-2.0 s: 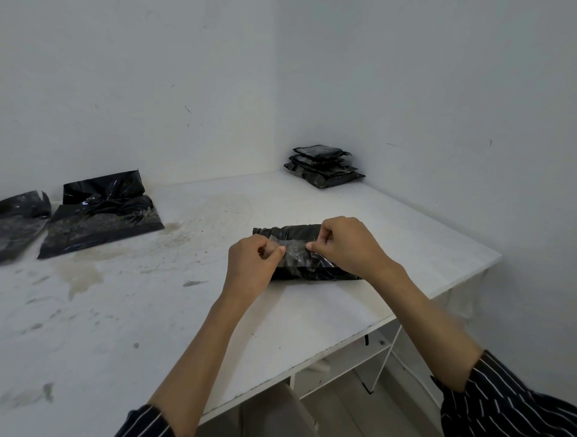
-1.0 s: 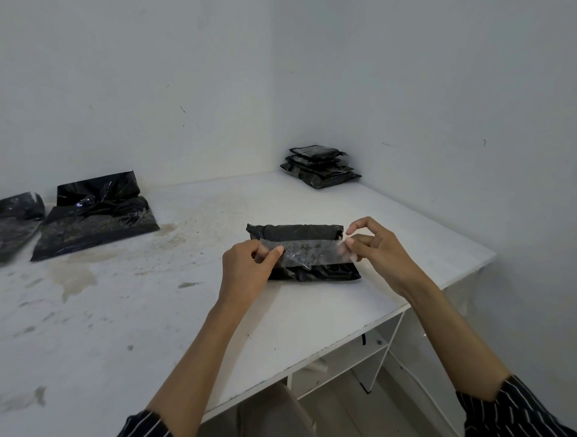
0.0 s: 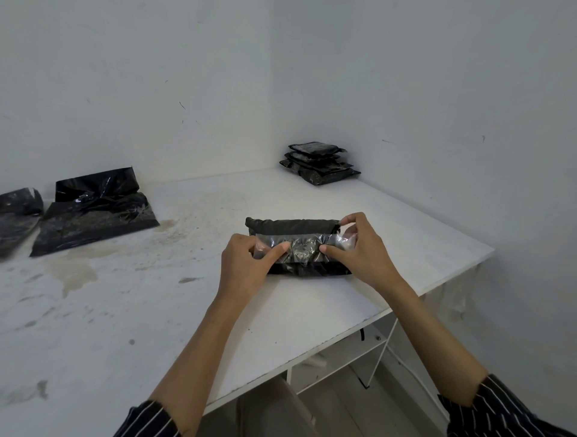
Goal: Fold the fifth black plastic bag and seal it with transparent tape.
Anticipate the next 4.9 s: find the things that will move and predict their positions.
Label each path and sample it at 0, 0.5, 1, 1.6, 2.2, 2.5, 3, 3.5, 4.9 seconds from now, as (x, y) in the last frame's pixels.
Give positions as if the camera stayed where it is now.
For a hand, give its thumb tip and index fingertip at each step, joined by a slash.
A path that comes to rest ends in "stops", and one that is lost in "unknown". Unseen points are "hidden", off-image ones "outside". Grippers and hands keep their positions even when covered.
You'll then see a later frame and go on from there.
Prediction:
small folded black plastic bag: (298, 247) (295, 246) (295, 245) (296, 246) (298, 247) (297, 248) (293, 245) (291, 244) (286, 243)
transparent tape strip: (303, 247) (298, 244) (295, 245) (298, 243) (306, 246) (305, 247) (304, 247) (285, 245) (292, 244)
left hand: (285, 245)/(267, 259) (286, 246)/(265, 246) (284, 245)/(255, 243) (277, 234)/(264, 204) (316, 267)/(321, 235) (315, 268)/(320, 236) (314, 255)/(302, 221) (263, 238)/(239, 226) (287, 233)/(246, 228)
right hand: (320, 246)/(339, 226) (304, 248)/(317, 218) (305, 251)/(318, 220) (308, 251)/(317, 220) (344, 243)/(347, 250) (359, 235)/(356, 225) (333, 255)/(332, 232) (294, 226)/(304, 211) (304, 238)/(322, 222)

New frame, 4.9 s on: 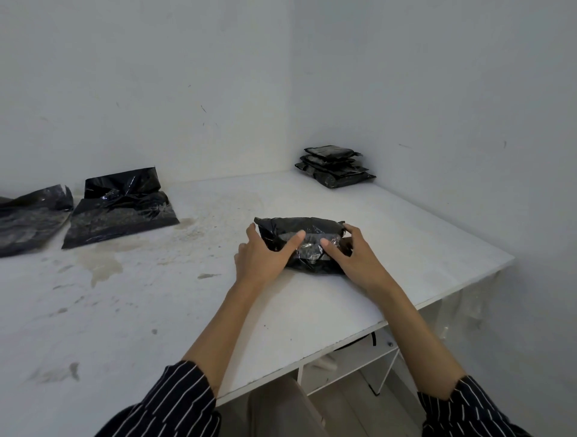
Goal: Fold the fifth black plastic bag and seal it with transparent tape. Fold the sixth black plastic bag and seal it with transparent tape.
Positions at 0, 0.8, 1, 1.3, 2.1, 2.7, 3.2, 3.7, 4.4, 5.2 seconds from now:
small folded black plastic bag: (302, 244) (296, 245) (296, 245) (295, 243) (301, 225) (311, 167) (330, 134) (330, 140) (328, 137) (337, 139)
transparent tape strip: (307, 245) (297, 244) (298, 241) (300, 245) (304, 226) (313, 159) (332, 127) (332, 134) (330, 132) hidden
left hand: (303, 234)/(262, 228) (298, 252)/(247, 213) (300, 241)/(291, 205) (295, 240)/(291, 223) (273, 225)/(270, 227) (292, 164)/(285, 161) (319, 137)/(316, 138) (323, 142)/(318, 139) (314, 146)/(310, 142) (138, 208)/(128, 203)
right hand: (320, 239)/(337, 225) (312, 263)/(333, 220) (307, 241)/(310, 207) (309, 238)/(307, 217) (328, 219)/(331, 224) (335, 161)/(336, 164) (353, 132)/(353, 129) (351, 144)/(356, 138) (339, 143)/(341, 140) (207, 198)/(212, 195)

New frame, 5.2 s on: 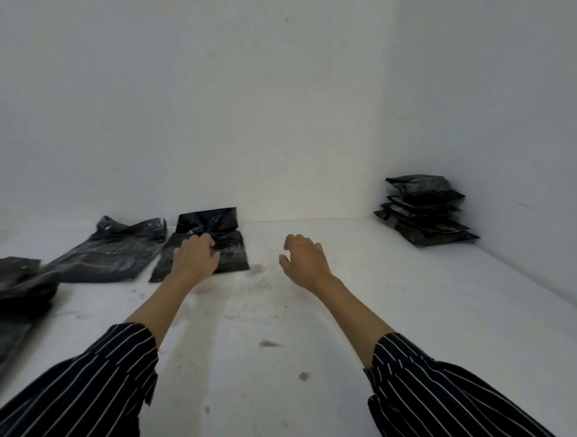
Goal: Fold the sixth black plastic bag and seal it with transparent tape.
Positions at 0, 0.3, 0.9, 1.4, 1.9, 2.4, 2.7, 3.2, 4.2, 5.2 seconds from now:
flat glossy black plastic bag: (206, 240) (206, 240) (232, 246) (269, 226) (317, 254) (321, 268) (321, 269) (329, 268) (297, 248) (294, 317)
left hand: (215, 252)/(208, 245) (185, 262)/(171, 260) (186, 264)/(172, 257) (235, 247)/(233, 241) (280, 279)/(280, 265) (284, 296)/(284, 283) (284, 297)/(284, 283) (291, 299)/(291, 285) (244, 233)/(254, 240) (232, 276)/(226, 296)
right hand: (279, 251)/(284, 246) (238, 260)/(254, 257) (256, 257)/(258, 249) (304, 250)/(308, 238) (309, 185)/(336, 188) (321, 203)/(325, 205) (309, 184)/(325, 193) (286, 189)/(287, 185) (317, 173)/(329, 179) (329, 289)/(329, 288)

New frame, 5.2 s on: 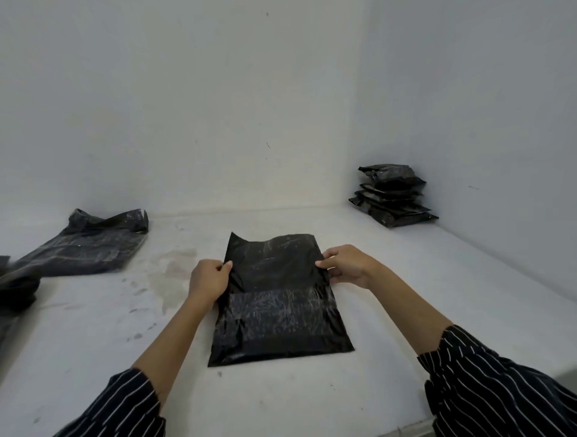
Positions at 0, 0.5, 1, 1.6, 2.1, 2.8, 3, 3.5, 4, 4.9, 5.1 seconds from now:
left hand: (225, 259)/(222, 277) (273, 268)/(270, 252) (232, 263)/(220, 249) (235, 261)/(225, 255) (232, 262)/(233, 258) (231, 250)/(229, 251) (228, 255)/(233, 253) (214, 269)/(230, 271) (238, 270)/(232, 266) (227, 263)/(234, 261) (226, 266)/(231, 265)
right hand: (318, 265)/(317, 264) (274, 268)/(267, 253) (305, 259)/(311, 246) (308, 255)/(316, 253) (308, 263)/(318, 251) (311, 251)/(315, 246) (315, 249)/(314, 247) (323, 269)/(316, 270) (316, 266)/(313, 260) (319, 253)/(312, 253) (323, 255)/(318, 253)

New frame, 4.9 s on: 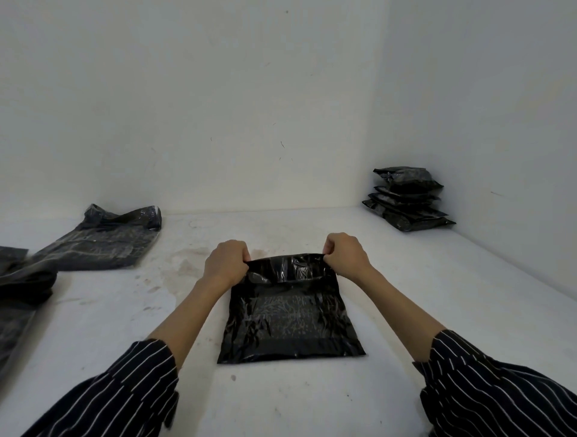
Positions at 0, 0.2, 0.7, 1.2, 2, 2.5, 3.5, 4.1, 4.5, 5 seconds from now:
flat glossy black plastic bag: (288, 310) (290, 310) (294, 328) (296, 334) (297, 335) (304, 334) (306, 334) (444, 339) stops
left hand: (241, 263)/(247, 262) (240, 266)/(245, 266) (244, 313)/(255, 307) (262, 335)/(254, 325) (257, 339)/(250, 316) (290, 329)/(284, 300) (311, 336)/(302, 298) (411, 337)/(396, 300) (436, 335)/(420, 301) (435, 334)/(419, 302)
right hand: (334, 257)/(327, 256) (338, 259)/(334, 256) (347, 299)/(337, 299) (355, 317)/(346, 318) (350, 325)/(348, 327) (352, 326)/(349, 328) (364, 326)/(361, 313) outside outside outside

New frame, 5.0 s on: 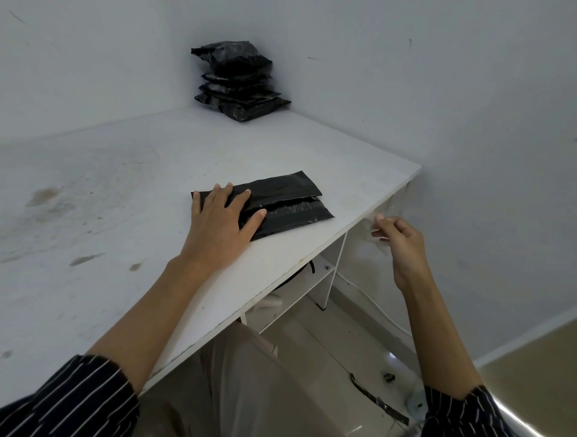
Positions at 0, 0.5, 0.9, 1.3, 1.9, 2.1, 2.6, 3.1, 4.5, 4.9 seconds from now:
transparent tape strip: (379, 227) (387, 221) (379, 226) (374, 226) (377, 227) (376, 228) (374, 230) (370, 241) (371, 240) (376, 239)
left hand: (259, 209)/(246, 185) (259, 209)/(246, 187) (257, 210)/(246, 187) (258, 210)/(246, 187) (304, 211)/(305, 210) (395, 259)/(387, 259) (379, 248)/(380, 252) (364, 264)/(370, 267) (362, 267)/(366, 269) (378, 270)/(379, 266)
right hand: (378, 215)/(374, 226) (380, 219)/(379, 231) (369, 237)/(376, 242) (361, 247)/(365, 245) (397, 239)/(380, 238) (403, 236)/(382, 237) (408, 236)/(389, 236) (401, 231)/(389, 234) (398, 256)/(398, 257) (388, 260)/(383, 262)

